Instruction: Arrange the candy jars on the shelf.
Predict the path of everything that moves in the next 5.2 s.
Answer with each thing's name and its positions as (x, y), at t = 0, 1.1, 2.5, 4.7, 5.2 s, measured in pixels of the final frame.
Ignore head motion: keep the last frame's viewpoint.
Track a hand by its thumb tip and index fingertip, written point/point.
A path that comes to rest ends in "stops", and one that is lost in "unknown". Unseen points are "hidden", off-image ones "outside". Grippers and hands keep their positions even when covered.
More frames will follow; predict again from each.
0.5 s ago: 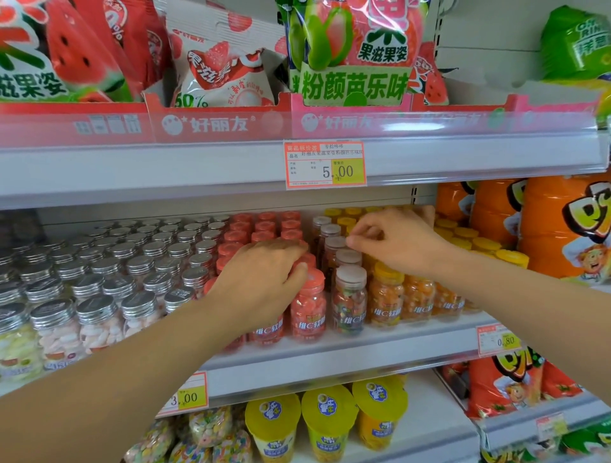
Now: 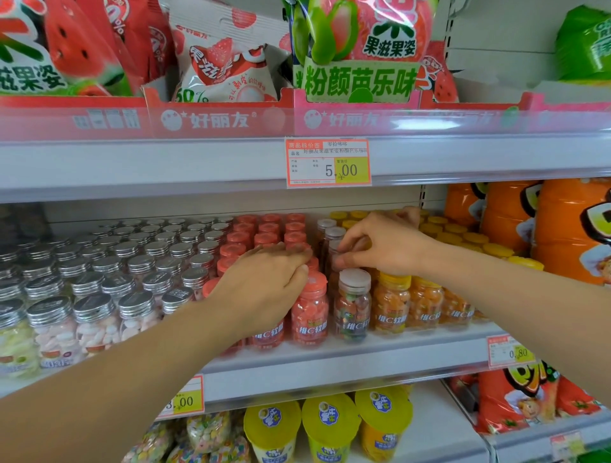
left hand: (306, 261)/(309, 260) (306, 251)/(312, 235) (306, 251)/(313, 234) unknown
right hand: (327, 254)/(338, 247) (322, 239)/(336, 234) (334, 223)/(335, 219) (331, 223)/(318, 215) (329, 225)/(319, 218)

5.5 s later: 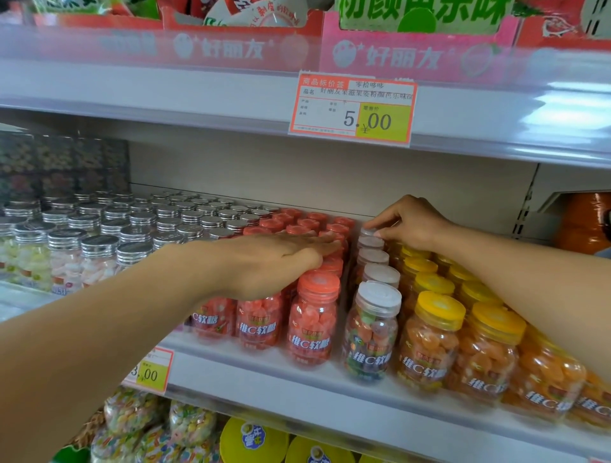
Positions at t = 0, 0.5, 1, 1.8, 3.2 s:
right hand: (373, 235)/(365, 223) (382, 215)/(371, 213) (427, 278)/(418, 270) (479, 330)/(484, 293) outside

